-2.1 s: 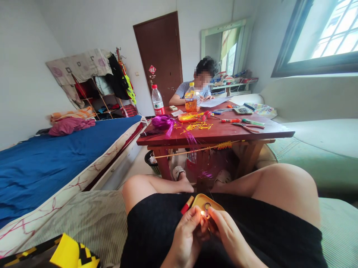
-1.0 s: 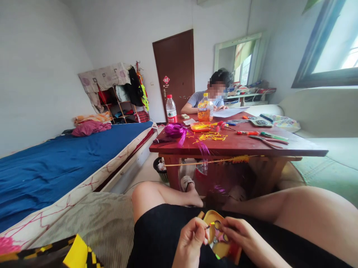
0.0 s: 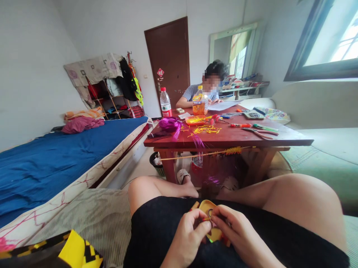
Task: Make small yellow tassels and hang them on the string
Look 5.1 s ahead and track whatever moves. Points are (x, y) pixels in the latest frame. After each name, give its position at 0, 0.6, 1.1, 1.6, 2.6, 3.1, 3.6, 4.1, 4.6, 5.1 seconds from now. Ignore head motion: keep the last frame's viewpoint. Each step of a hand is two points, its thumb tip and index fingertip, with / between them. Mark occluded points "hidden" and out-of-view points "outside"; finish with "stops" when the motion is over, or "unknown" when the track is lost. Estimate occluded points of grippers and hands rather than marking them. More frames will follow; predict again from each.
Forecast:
small dark cord loop with yellow wrapping: (211, 215) (210, 216) (206, 218) (207, 218) (183, 188) hidden hidden hidden hidden hidden
left hand: (212, 220)/(210, 225) (212, 221)/(210, 227) (206, 216)/(205, 222) (208, 219)/(207, 225) (183, 186)/(183, 190) unknown
right hand: (211, 215)/(214, 227) (209, 220)/(210, 227) (206, 217)/(209, 223) (206, 215)/(209, 222) (209, 216)/(207, 216) (207, 221)/(207, 224) (207, 226)/(208, 228) (207, 232)/(207, 235) unknown

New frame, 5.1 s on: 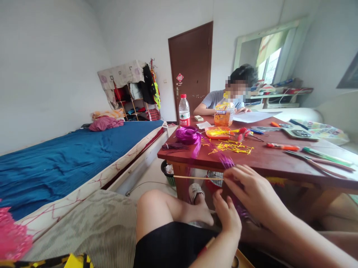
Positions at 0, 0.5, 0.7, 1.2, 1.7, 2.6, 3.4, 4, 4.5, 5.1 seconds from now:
right hand: (226, 179)/(225, 184) (209, 142)/(205, 144) (206, 140)/(200, 141) (206, 146)/(200, 151) (205, 160)/(199, 162) (212, 164)/(200, 159) (212, 154)/(204, 152) (210, 149)/(204, 150) (200, 143)/(203, 149) (199, 144)/(202, 148)

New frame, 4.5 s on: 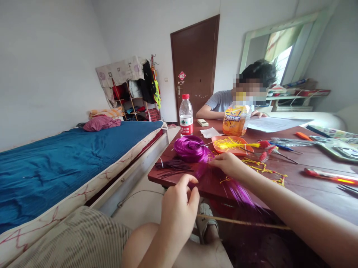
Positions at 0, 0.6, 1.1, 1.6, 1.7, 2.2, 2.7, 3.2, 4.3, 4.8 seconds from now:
left hand: (193, 189)/(198, 185) (195, 191)/(199, 190) (197, 191)/(202, 191) (217, 187)/(218, 177) (218, 186)/(218, 176) (216, 185)/(217, 181) (213, 212)/(217, 220) (220, 234)/(221, 248) (227, 256)/(234, 265) outside
right hand: (208, 161)/(213, 171) (208, 165)/(213, 173) (210, 164)/(217, 172) (212, 163)/(217, 171) (213, 163)/(218, 171) (213, 163)/(222, 171) (208, 160)/(220, 168) (237, 160)/(239, 168) (236, 213)/(238, 232) outside

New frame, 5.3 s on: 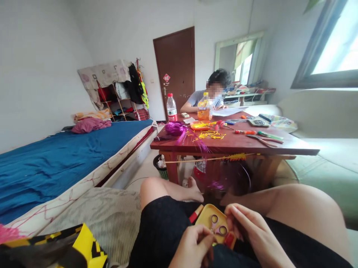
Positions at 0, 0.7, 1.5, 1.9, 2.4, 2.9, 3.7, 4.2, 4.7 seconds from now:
short dark cord piece: hidden hidden hidden hidden hidden hidden hidden (169, 133) (203, 215)
left hand: (217, 232)/(216, 242) (206, 242)/(213, 249) (197, 236)/(201, 246) (202, 242)/(206, 250) (166, 154)/(168, 156) (174, 139)/(172, 136) (174, 135)/(173, 133) (172, 128)/(171, 128) (214, 221)/(208, 210)
right hand: (227, 206)/(226, 219) (216, 238)/(201, 227) (216, 239)/(209, 236) (207, 245)/(204, 249) (206, 230)/(211, 242) (202, 233)/(209, 245) (203, 232)/(210, 244) (203, 232)/(209, 243) (226, 231)/(221, 220)

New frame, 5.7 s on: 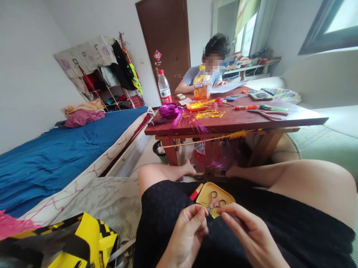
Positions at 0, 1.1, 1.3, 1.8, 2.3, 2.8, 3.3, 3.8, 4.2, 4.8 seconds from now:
green-handled needle tool: (213, 217) (213, 217) (213, 217) (213, 217) (213, 217) (213, 217) (213, 217) (214, 218) (222, 211) (228, 215)
left hand: (205, 210)/(206, 215) (208, 210)/(209, 218) (209, 210)/(209, 219) (210, 210)/(209, 221) (212, 211)/(211, 224) (213, 213)/(211, 227) (201, 202)/(201, 217) (203, 205)/(202, 218) (198, 202)/(198, 215) (200, 204)/(201, 217)
right hand: (222, 215)/(215, 215) (217, 220)/(214, 224) (217, 219)/(213, 223) (219, 219)/(215, 224) (217, 221)/(214, 225) (215, 219)/(218, 232) (218, 195)/(218, 202) (216, 219)/(217, 217) (221, 209)/(222, 210) (234, 219)/(227, 214)

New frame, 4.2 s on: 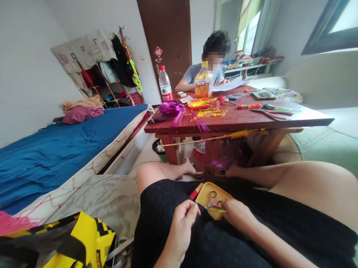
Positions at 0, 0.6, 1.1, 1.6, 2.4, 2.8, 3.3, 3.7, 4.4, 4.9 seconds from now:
green-handled needle tool: (222, 211) (230, 218) (230, 219) (231, 219) (229, 220) (226, 206) (215, 201) stops
short dark cord piece: (199, 208) (201, 210) (201, 210) (202, 210) (202, 215) (203, 215) (203, 214) stops
left hand: (198, 203)/(198, 216) (200, 205)/(201, 219) (200, 206)/(201, 218) (199, 206)/(200, 218) (203, 209)/(200, 223) (199, 204)/(196, 217) (199, 205)/(197, 218) (204, 208)/(202, 223) (205, 210)/(203, 225) (209, 211)/(203, 227)
right hand: (220, 209)/(221, 210) (235, 221)/(228, 215) (235, 223)/(228, 217) (235, 222)/(229, 218) (235, 223)/(226, 218) (227, 205)/(224, 211) (222, 200)/(220, 203) (212, 213)/(212, 225) (209, 215)/(210, 229) (209, 217)/(210, 230)

